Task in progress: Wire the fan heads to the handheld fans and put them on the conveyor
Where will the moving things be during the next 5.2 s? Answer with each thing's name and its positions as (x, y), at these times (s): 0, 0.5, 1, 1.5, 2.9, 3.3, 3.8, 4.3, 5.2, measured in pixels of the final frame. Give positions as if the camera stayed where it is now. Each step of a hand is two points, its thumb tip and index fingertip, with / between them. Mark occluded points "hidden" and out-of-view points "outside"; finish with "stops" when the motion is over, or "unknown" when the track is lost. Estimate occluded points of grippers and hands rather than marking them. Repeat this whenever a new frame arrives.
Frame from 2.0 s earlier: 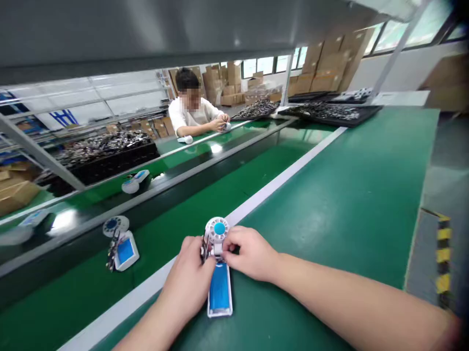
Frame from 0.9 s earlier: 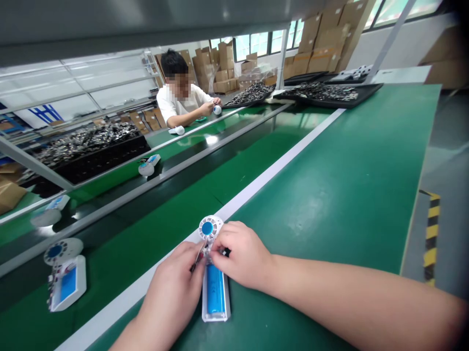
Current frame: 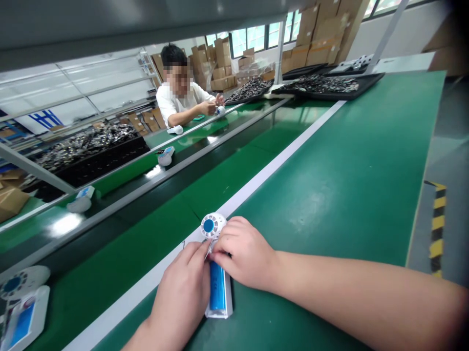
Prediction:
white handheld fan with blue battery: (217, 266) (210, 270) (134, 265) (59, 259) (59, 259) (59, 259) (59, 259) (59, 259) hidden
white handheld fan with blue battery: hidden (237, 130) (237, 130) (232, 149) (165, 277) (174, 268) (151, 278) (139, 279) (157, 282)
left hand: (206, 258)/(216, 243) (207, 255)/(218, 256) unknown
right hand: (213, 252)/(215, 258) (210, 251)/(213, 255) (225, 219)/(220, 210) (232, 148)/(235, 141) (219, 229)/(218, 237) (213, 231)/(214, 234) (208, 249)/(209, 253) (211, 248)/(213, 257) (214, 252)/(217, 260)

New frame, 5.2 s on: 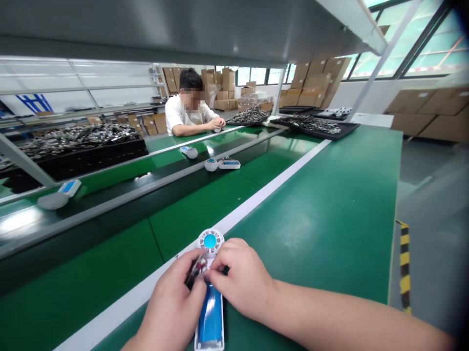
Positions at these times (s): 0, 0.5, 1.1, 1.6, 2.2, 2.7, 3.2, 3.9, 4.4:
white handheld fan with blue battery: (210, 290) (215, 287) (232, 284) (243, 281) (237, 279) (173, 274) outside stops
white handheld fan with blue battery: (222, 164) (222, 164) (222, 164) (222, 164) (222, 164) (222, 164) (157, 190) (185, 252) (181, 338)
left hand: (203, 268)/(207, 251) (202, 271)/(212, 261) (204, 273)/(216, 262) (204, 276)/(216, 261) (203, 276)/(220, 268) (162, 247)/(167, 236) (146, 202)/(142, 206) (183, 234)/(183, 243) (182, 282)/(177, 301)
right hand: (211, 269)/(214, 278) (210, 267)/(215, 279) (213, 267)/(221, 280) (215, 269)/(221, 278) (209, 269)/(217, 278) (206, 267)/(208, 258) (208, 269)/(206, 266) (219, 243)/(218, 217) (216, 290)/(188, 253)

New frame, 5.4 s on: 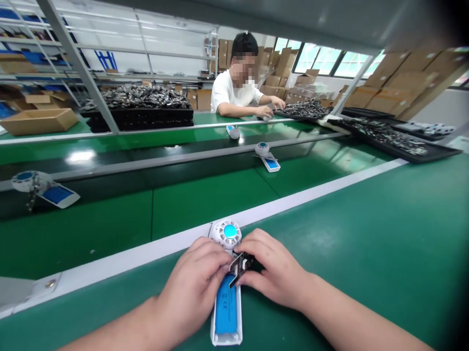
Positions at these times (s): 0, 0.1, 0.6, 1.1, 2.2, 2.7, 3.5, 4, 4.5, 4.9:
white handheld fan with blue battery: (227, 283) (223, 283) (219, 285) (220, 286) (177, 187) (114, 214) stops
white handheld fan with blue battery: (267, 157) (267, 157) (267, 157) (267, 157) (267, 157) (223, 164) (266, 247) (256, 264) (254, 270) (256, 275)
left hand: (226, 264)/(238, 267) (228, 266)/(239, 269) (230, 270)/(235, 279) (230, 271)/(240, 285) (161, 179)/(158, 182) (210, 162)/(204, 164) (246, 236)/(239, 227) (225, 237)/(221, 243) (231, 249)/(237, 242) (230, 252)/(240, 244)
right hand: (234, 282)/(234, 252) (233, 291)/(231, 253) (233, 290)/(233, 258) (230, 288)/(231, 258) (243, 243)/(246, 211) (245, 246)/(241, 215) (255, 220)/(253, 232) (238, 246)/(234, 245) (239, 252)/(236, 256) (236, 254)/(237, 266)

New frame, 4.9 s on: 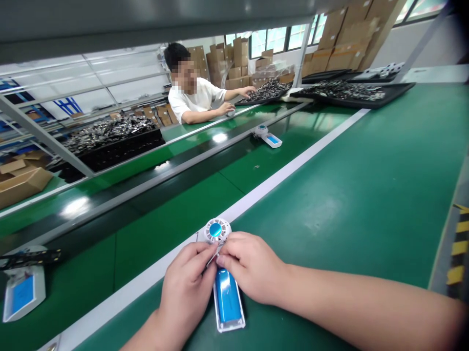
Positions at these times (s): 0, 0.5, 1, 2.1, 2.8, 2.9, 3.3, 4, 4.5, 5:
white handheld fan with blue battery: (224, 275) (225, 276) (226, 278) (170, 205) (154, 204) stops
white handheld fan with blue battery: (267, 137) (267, 137) (267, 137) (267, 137) (248, 155) (257, 160) (263, 238) (234, 246) (231, 256) (237, 259)
left hand: (214, 258)/(221, 247) (215, 260)/(224, 248) (215, 263)/(224, 250) (175, 182)/(169, 175) (234, 178)/(229, 175) (232, 185)/(227, 188) (252, 272)/(255, 279) (206, 239)/(216, 233) (223, 239)/(228, 236) (220, 242)/(226, 236)
right hand: (218, 258)/(223, 268) (220, 261)/(223, 272) (220, 258)/(225, 272) (226, 240)/(217, 234) (247, 202)/(240, 200) (250, 197)/(244, 196) (237, 216)/(247, 228) (233, 224)/(231, 227) (224, 244)/(226, 249) (227, 240)/(228, 249)

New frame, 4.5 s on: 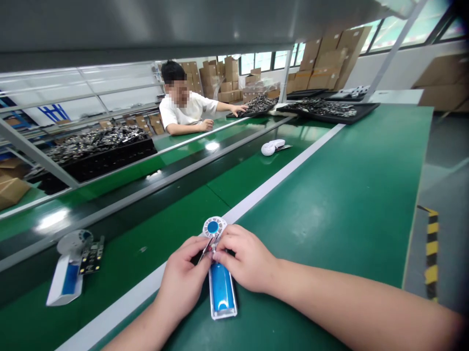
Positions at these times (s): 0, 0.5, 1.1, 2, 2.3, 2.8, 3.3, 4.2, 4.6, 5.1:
white handheld fan with blue battery: (219, 267) (224, 270) (222, 270) (209, 253) (170, 215) (82, 275) stops
white handheld fan with blue battery: (273, 147) (273, 147) (273, 147) (273, 147) (273, 147) (270, 151) (307, 234) (221, 260) (228, 269) (241, 267)
left hand: (214, 250)/(219, 246) (211, 253)/(217, 247) (213, 254)/(221, 243) (193, 238)/(196, 231) (172, 190)/(168, 178) (238, 169)/(232, 162) (227, 188)/(216, 194) (202, 257)/(211, 240) (208, 260)/(215, 259) (211, 270)/(217, 239)
right hand: (215, 254)/(217, 260) (217, 250)/(218, 260) (219, 248)/(221, 256) (213, 250)/(216, 244) (225, 234)/(213, 232) (225, 232)/(215, 223) (232, 209)/(231, 215) (220, 240)/(222, 245) (220, 251)/(222, 257) (221, 249)/(224, 256)

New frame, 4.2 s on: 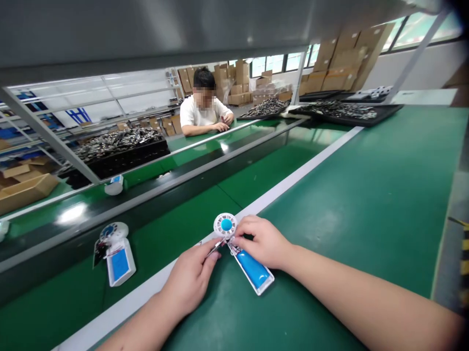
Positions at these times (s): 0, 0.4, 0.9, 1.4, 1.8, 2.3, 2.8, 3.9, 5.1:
white handheld fan with blue battery: (243, 253) (247, 264) (258, 263) (261, 262) (260, 262) (255, 263) (242, 268) (137, 223) (59, 264)
left hand: (215, 254)/(224, 239) (221, 258)/(227, 257) (224, 267)/(231, 238) (224, 268)/(236, 243) (223, 267)/(234, 248) (220, 267)/(230, 252) (219, 268)/(237, 254) (170, 218)/(153, 210) (241, 316)/(253, 302)
right hand: (233, 239)/(235, 244) (233, 249)/(235, 255) (235, 248)/(237, 254) (234, 248)/(238, 256) (235, 253)/(240, 261) (229, 254)/(237, 257) (228, 256)/(236, 260) (233, 249)/(230, 247) (233, 246)/(228, 248)

